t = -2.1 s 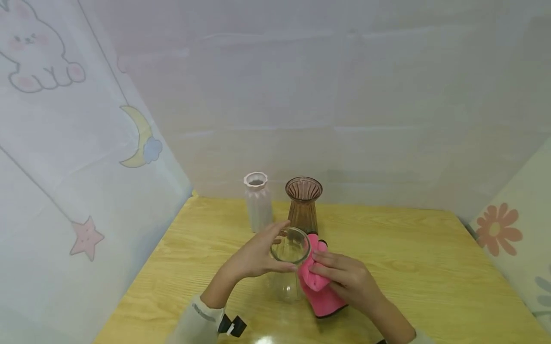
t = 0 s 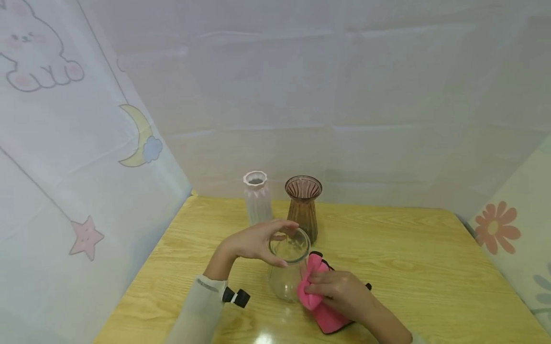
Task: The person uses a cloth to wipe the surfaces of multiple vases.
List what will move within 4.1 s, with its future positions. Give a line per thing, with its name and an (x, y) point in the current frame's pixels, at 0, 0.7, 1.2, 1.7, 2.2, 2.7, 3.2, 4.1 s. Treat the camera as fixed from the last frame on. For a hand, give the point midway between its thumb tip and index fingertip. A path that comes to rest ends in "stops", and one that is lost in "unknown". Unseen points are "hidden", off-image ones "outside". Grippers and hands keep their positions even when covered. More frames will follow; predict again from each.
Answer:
pink cleaning cloth: (320, 296) (315, 278) (319, 295) (318, 282) (315, 288) (321, 298) (313, 283) (316, 281)
right hand: (313, 293) (316, 272) (314, 291) (320, 277) (314, 284) (316, 291) (313, 275) (316, 275)

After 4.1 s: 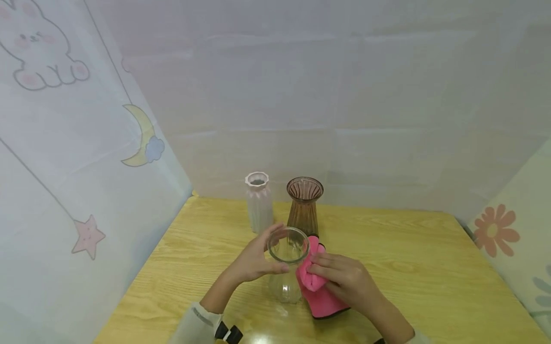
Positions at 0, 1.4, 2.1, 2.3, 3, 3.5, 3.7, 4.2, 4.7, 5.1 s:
pink cleaning cloth: (318, 282) (316, 283) (322, 301) (320, 287) (315, 286) (323, 299) (323, 289) (317, 278) (319, 292) (323, 297)
right hand: (318, 275) (315, 274) (317, 295) (319, 278) (313, 279) (318, 292) (321, 280) (317, 271) (315, 285) (318, 289)

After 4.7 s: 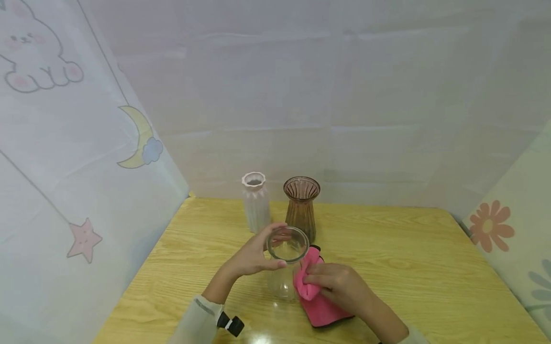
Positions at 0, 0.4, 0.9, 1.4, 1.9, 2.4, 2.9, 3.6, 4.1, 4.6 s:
right hand: (313, 284) (315, 288) (314, 271) (311, 289) (317, 281) (312, 278) (317, 292) (313, 273) (317, 292) (317, 272)

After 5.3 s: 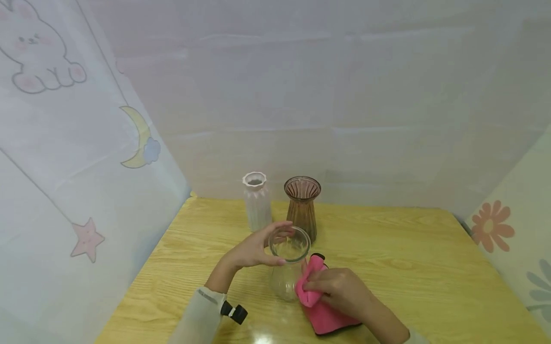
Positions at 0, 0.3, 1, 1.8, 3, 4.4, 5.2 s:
pink cleaning cloth: (320, 299) (323, 291) (316, 286) (319, 277) (316, 277) (316, 272) (320, 293)
right hand: (314, 292) (318, 282) (311, 281) (318, 271) (315, 271) (317, 267) (313, 286)

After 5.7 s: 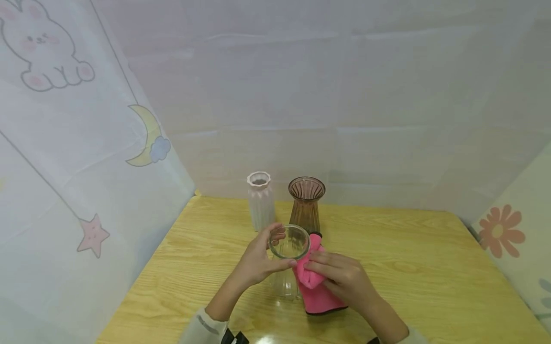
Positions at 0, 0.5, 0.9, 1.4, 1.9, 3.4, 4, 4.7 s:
pink cleaning cloth: (316, 278) (318, 294) (323, 294) (318, 278) (318, 291) (319, 296) (321, 282) (317, 292)
right hand: (316, 272) (312, 289) (317, 286) (316, 271) (314, 286) (314, 291) (319, 276) (311, 286)

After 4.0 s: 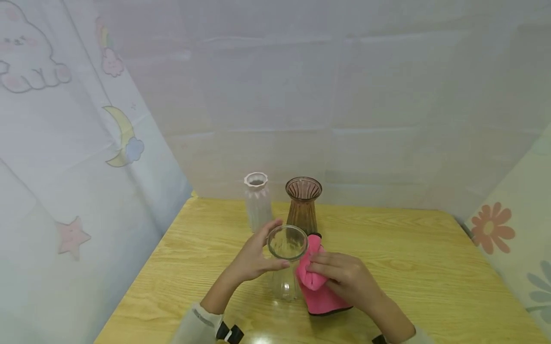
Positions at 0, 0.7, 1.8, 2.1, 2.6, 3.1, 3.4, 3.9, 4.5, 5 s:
pink cleaning cloth: (319, 279) (315, 289) (313, 279) (313, 289) (320, 286) (314, 275) (314, 283) (320, 293) (315, 271) (317, 290)
right hand: (317, 274) (310, 284) (311, 273) (308, 284) (317, 279) (312, 271) (310, 278) (315, 289) (314, 266) (312, 288)

